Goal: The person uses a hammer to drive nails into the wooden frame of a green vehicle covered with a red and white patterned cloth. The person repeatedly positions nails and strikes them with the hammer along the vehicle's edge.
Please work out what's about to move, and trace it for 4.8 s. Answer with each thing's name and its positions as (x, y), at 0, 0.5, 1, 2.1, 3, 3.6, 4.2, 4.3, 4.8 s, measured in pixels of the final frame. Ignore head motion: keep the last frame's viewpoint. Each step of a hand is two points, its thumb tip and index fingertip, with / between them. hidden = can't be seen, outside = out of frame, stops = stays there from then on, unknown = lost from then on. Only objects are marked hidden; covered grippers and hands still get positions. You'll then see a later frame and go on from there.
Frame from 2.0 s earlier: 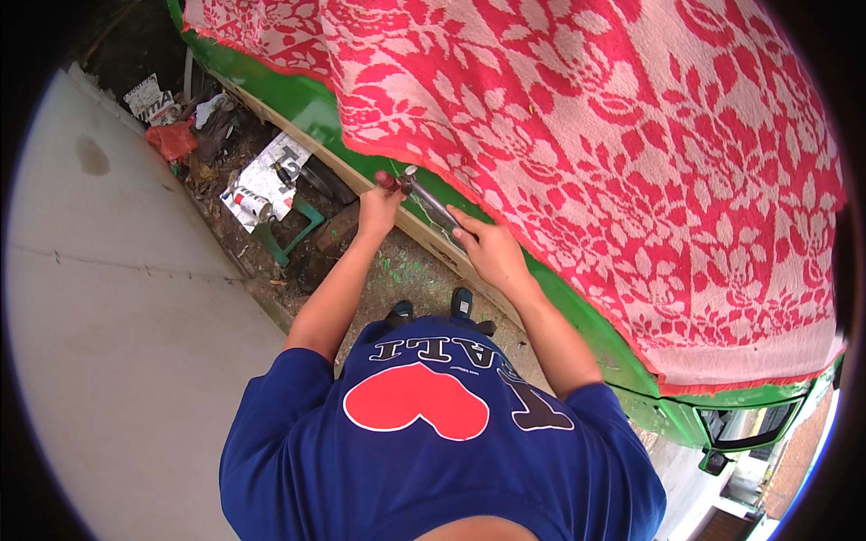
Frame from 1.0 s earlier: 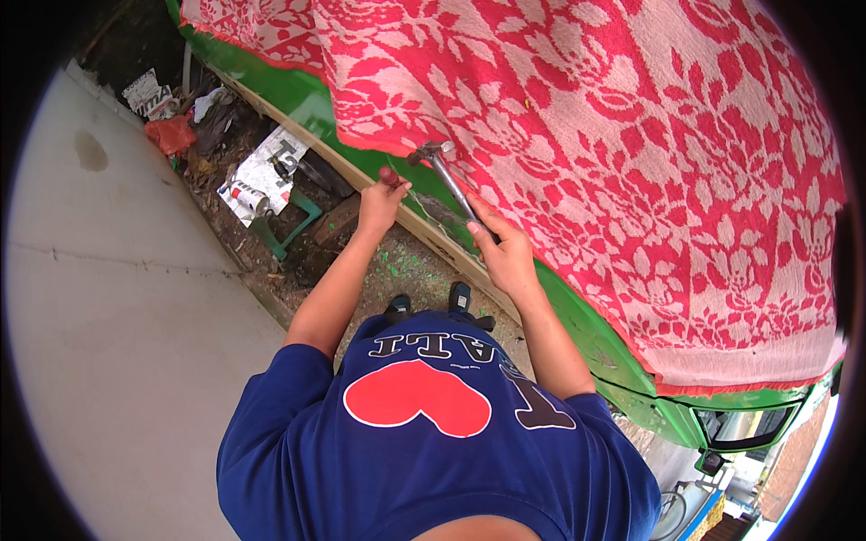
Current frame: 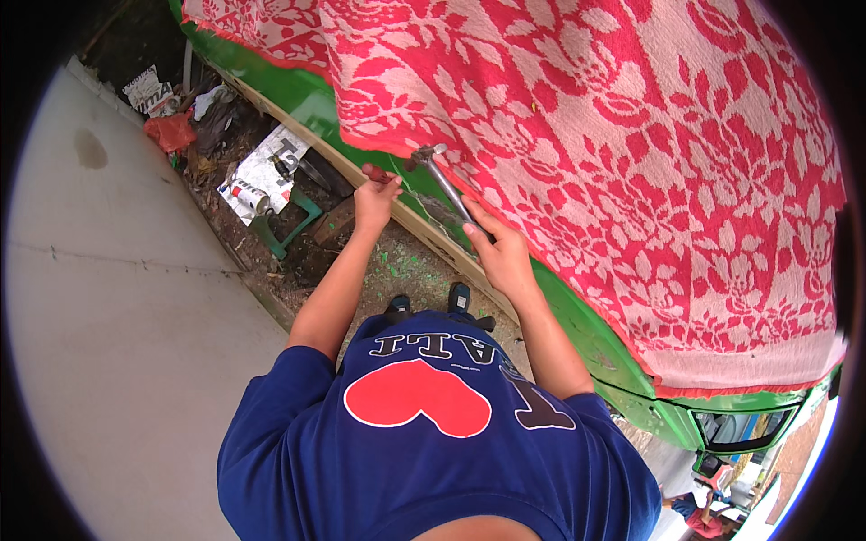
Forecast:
metal claw hammer: (448, 189) (411, 182) (396, 153) (409, 149) (413, 153) (428, 158) (469, 182) (470, 184) (429, 191)
red-handled screwdriver: (386, 180) (383, 180) (392, 176) (393, 173) (399, 168) (394, 179) (394, 187) (396, 187) (402, 188)
left hand: (398, 178)/(397, 180) (400, 179)/(399, 180) (407, 181)/(403, 182) (408, 176)/(401, 179) (413, 172)/(405, 176) (408, 181)/(402, 183) (408, 187)/(403, 188) (409, 188)/(404, 189) (416, 190)/(408, 189)
right hand: (464, 228)/(464, 197) (440, 211)/(430, 184) (430, 195)/(421, 165) (439, 185)/(431, 155) (445, 184)/(439, 161) (459, 195)/(454, 164) (486, 222)/(485, 193) (485, 223)/(484, 193) (458, 231)/(453, 199)

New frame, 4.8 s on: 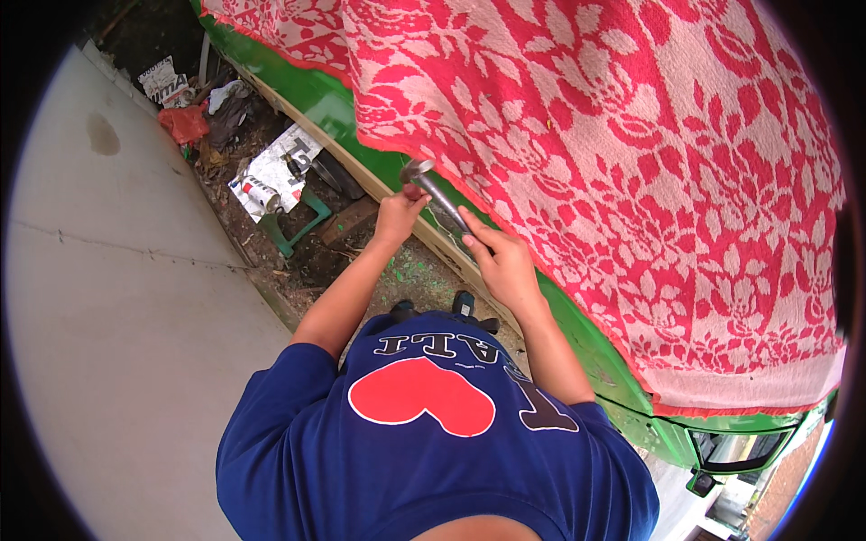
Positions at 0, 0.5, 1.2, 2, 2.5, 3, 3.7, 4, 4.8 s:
metal claw hammer: (442, 200) (452, 207) (523, 254) (504, 296) (501, 287) (521, 263) (515, 252) (510, 248) (495, 242)
red-handled screwdriver: (414, 195) (419, 194) (432, 248) (463, 243) (462, 242) (399, 188) (383, 177) stops
left hand: (428, 198)/(420, 196) (430, 198)/(424, 194) (429, 250)/(441, 241) (450, 240)/(461, 234) (448, 240)/(460, 232) (409, 184)/(409, 182) (395, 173)/(396, 172) (389, 171)/(390, 171) (391, 173)/(396, 173)
right hand: (468, 241)/(465, 209) (475, 239)/(474, 210) (523, 290)/(530, 263) (500, 320)/(509, 301) (502, 315)/(512, 295) (519, 296)/(527, 271) (515, 285)/(521, 259) (513, 283)/(518, 257) (502, 276)/(505, 248)

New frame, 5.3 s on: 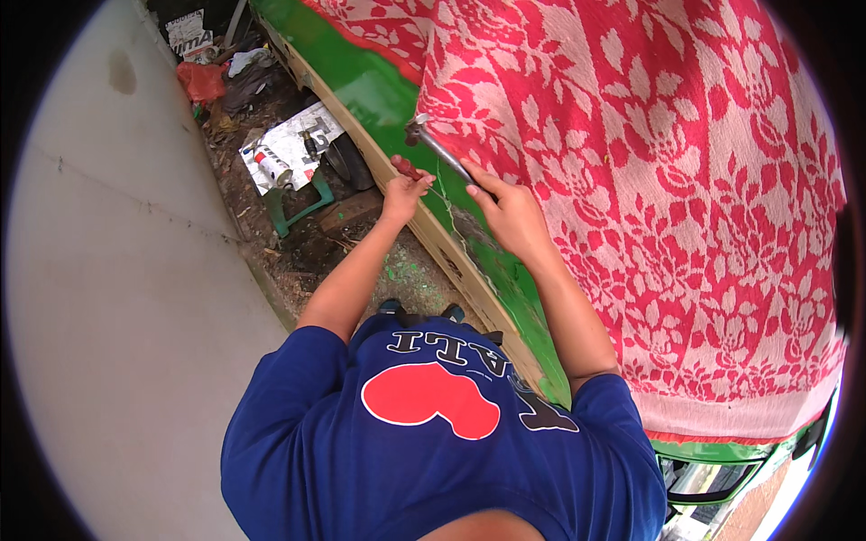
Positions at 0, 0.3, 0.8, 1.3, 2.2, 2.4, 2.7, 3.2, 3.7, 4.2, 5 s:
metal claw hammer: (448, 158) (445, 167) (450, 175) (482, 184) (422, 150) (410, 157) (395, 149) (413, 158) (452, 158) (429, 150) (369, 139)
red-handled screwdriver: (414, 173) (417, 176) (419, 175) (408, 182) (409, 180) (406, 179) (414, 174) (427, 188) (396, 183) (400, 179) (402, 174)
left hand: (429, 177)/(430, 177) (434, 180)/(432, 181) (436, 181)/(434, 182) (424, 181)/(422, 180) (425, 177)/(423, 178) (422, 176)/(422, 176) (428, 176)/(428, 175) (439, 192)/(438, 193) (409, 181)/(411, 181) (410, 175)/(412, 176) (419, 177)/(421, 177)
right hand: (473, 193)/(467, 165) (469, 202)/(463, 173) (475, 211)/(469, 185) (499, 226)/(499, 197) (452, 182)/(444, 161) (442, 180)/(431, 160) (431, 171)/(421, 151) (443, 175)/(433, 158) (479, 188)/(474, 165) (455, 173)/(448, 152) (401, 152)/(391, 140)

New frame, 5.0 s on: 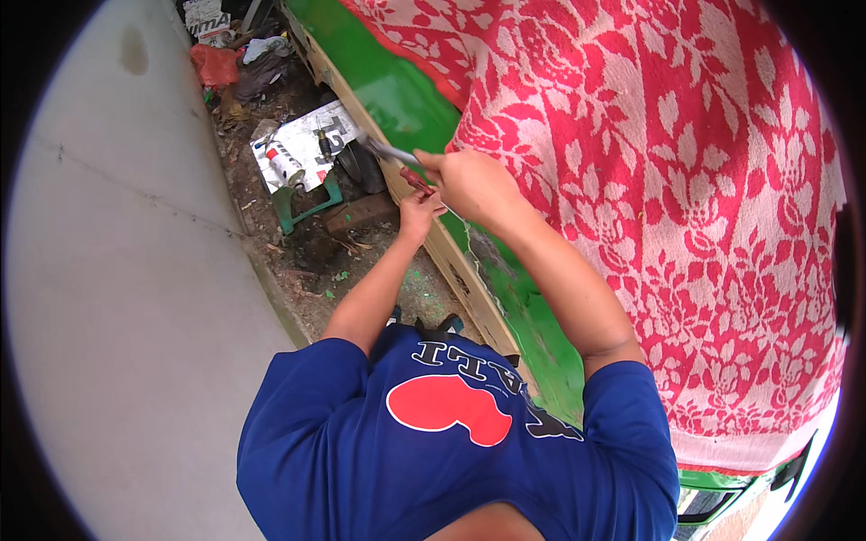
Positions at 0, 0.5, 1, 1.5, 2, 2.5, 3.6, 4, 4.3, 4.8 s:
metal claw hammer: (403, 157) (429, 163) (428, 162) (445, 171) (468, 185) (519, 214) (536, 250) (523, 245) (527, 242) (516, 240)
red-handled screwdriver: (424, 188) (418, 193) (427, 193) (427, 196) (428, 199) (432, 209) (466, 214) (471, 208) stops
left hand: (441, 194)/(442, 194) (432, 192)/(435, 193) (439, 193)/(441, 193) (440, 196)/(441, 196) (442, 199)/(443, 198) (448, 210)/(448, 207) (473, 225)/(472, 220) (477, 219)/(475, 214) (480, 219)/(477, 213) (471, 220)/(468, 212)
right hand: (436, 176)/(425, 160) (459, 188)/(452, 164) (456, 188)/(449, 164) (474, 199)/(464, 174) (492, 218)/(488, 190) (538, 254)/(537, 226) (539, 296)/(546, 269) (521, 287)/(527, 259) (528, 284)/(537, 255) (522, 280)/(528, 255)

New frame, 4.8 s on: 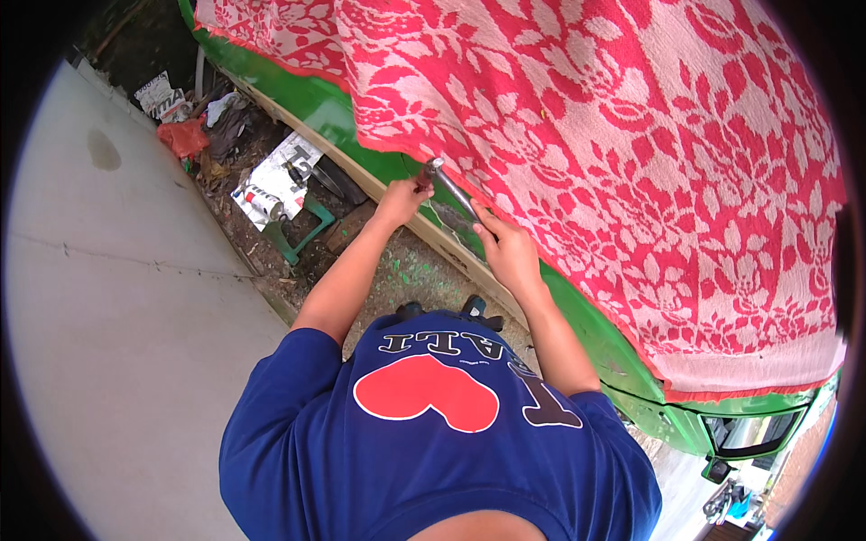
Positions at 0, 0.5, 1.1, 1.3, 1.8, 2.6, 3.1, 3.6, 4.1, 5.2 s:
metal claw hammer: (460, 196) (494, 207) (480, 218) (452, 222) (462, 202) (507, 238) (517, 257) (514, 245) (489, 243) (461, 209)
red-handled screwdriver: (424, 184) (397, 194) (410, 199) (415, 197) (417, 194) (412, 196) (399, 200) (407, 195) (409, 194) (422, 187)
left hand: (430, 195)/(426, 189) (409, 196)/(409, 193) (423, 202)/(420, 199) (427, 202)/(421, 198) (430, 200)/(424, 197) (428, 201)/(422, 197) (415, 202)/(410, 201) (426, 204)/(419, 201) (425, 201)/(420, 198) (427, 194)/(429, 192)
right hand: (480, 234)/(479, 206) (502, 244)/(505, 218) (489, 256)/(493, 229) (474, 255)/(475, 223) (478, 241)/(477, 210) (512, 274)/(517, 248) (521, 294)/(527, 268) (515, 283)/(519, 261) (481, 278)/(491, 258) (453, 251)/(469, 225)

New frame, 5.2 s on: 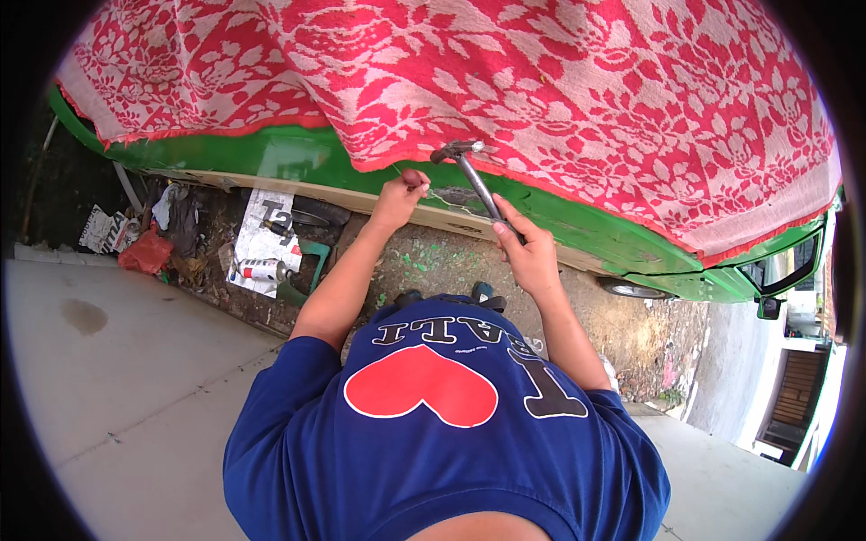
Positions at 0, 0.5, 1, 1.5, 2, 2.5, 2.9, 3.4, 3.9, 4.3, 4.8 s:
metal claw hammer: (480, 188) (490, 203) (467, 189) (477, 184) (488, 193) (498, 198) (475, 188) (459, 199) (470, 190) stops
red-handled screwdriver: (415, 181) (422, 186) (435, 177) (431, 174) (419, 182) (422, 186) (428, 185) stops
left hand: (424, 186)/(424, 183) (430, 191)/(432, 188) (442, 184)/(437, 180) (439, 183)/(435, 180) (431, 187)/(430, 185) (435, 190)/(433, 187) stops
right hand: (492, 229)/(494, 199) (502, 241)/(503, 213) (488, 226)/(487, 195) (490, 224)/(490, 193) (499, 226)/(503, 197) (507, 234)/(511, 209) (490, 227)/(490, 197) (484, 231)/(478, 202) stops

